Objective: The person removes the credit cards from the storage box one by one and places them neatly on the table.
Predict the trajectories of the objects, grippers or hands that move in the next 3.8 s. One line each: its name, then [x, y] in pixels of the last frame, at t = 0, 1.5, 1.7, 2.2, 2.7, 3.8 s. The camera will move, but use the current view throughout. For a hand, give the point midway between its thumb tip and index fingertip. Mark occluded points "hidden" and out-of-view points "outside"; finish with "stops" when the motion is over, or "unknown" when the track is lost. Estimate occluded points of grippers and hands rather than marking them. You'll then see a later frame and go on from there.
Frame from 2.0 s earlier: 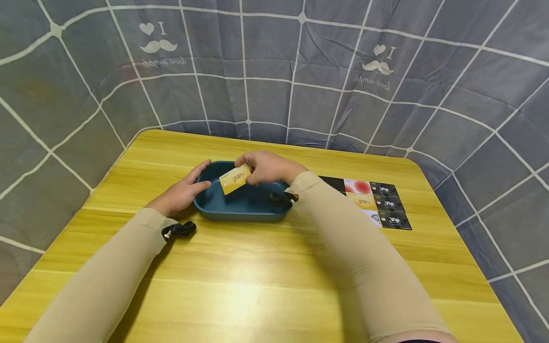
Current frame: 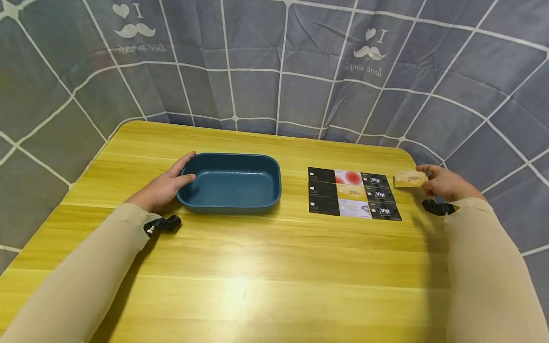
yellow credit card: [410, 179] [399, 182] [399, 183] [399, 181] [399, 181] hidden
right hand: [419, 178] [407, 179] [406, 179] [407, 182] [408, 183] [389, 151]

